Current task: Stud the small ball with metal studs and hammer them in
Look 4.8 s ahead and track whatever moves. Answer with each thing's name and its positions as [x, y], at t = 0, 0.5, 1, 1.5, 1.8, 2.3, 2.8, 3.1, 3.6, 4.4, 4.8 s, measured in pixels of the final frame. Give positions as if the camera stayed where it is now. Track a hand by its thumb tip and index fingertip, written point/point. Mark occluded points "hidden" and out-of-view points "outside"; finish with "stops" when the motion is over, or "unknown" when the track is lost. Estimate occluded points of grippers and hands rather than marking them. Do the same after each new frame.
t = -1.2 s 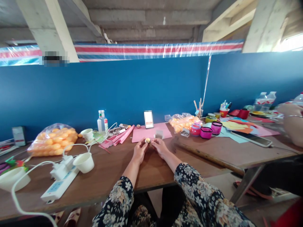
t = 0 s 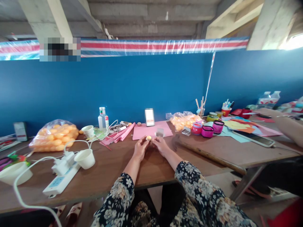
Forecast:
right hand: [152, 140]/[153, 142] [152, 140]/[152, 142] [152, 140]/[153, 142] [152, 140]/[153, 142] [152, 141]/[153, 142] [152, 139]/[153, 140] [152, 141]/[151, 139] [152, 140]/[152, 138] [151, 141]/[150, 138] [152, 139]/[150, 139] [156, 138]/[155, 136]

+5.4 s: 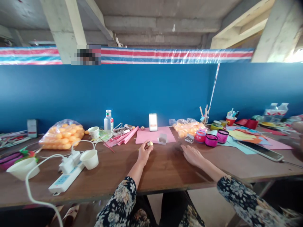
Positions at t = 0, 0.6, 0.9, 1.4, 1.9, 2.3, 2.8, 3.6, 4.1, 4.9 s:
claw hammer with wooden handle: [208, 164] [183, 161] [182, 160] [181, 155] [180, 155] [182, 155] [182, 156] [182, 155] stops
left hand: [153, 145]/[149, 140] [155, 147]/[154, 144] [155, 147]/[154, 144] [156, 148]/[153, 144] [156, 148]/[155, 145] [155, 147]/[154, 144] [154, 146]/[154, 145] [153, 145]/[149, 140] stops
right hand: [184, 151]/[181, 146] [163, 142]/[162, 142] [161, 141]/[159, 140] [160, 138]/[159, 140] [159, 139]/[160, 141] [160, 139]/[160, 141] [162, 139]/[161, 141] [162, 137]/[162, 140] stops

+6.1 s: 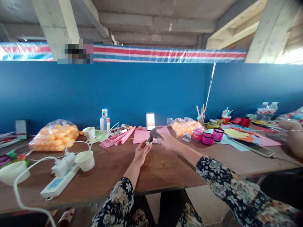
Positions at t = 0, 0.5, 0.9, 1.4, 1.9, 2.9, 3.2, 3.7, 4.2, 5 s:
claw hammer with wooden handle: [180, 157] [180, 157] [180, 159] [202, 159] [205, 160] stops
right hand: [159, 137]/[160, 141] [160, 137]/[160, 140] [159, 138]/[159, 142] [177, 152]/[175, 150] [183, 154]/[181, 150] [160, 141]/[159, 141] stops

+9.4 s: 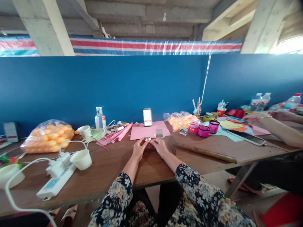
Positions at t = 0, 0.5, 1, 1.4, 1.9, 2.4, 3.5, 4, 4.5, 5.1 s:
right hand: [151, 141]/[150, 143] [150, 141]/[150, 143] [150, 141]/[149, 144] [150, 141]/[150, 143] [150, 141]/[151, 142] [150, 142]/[151, 141] stops

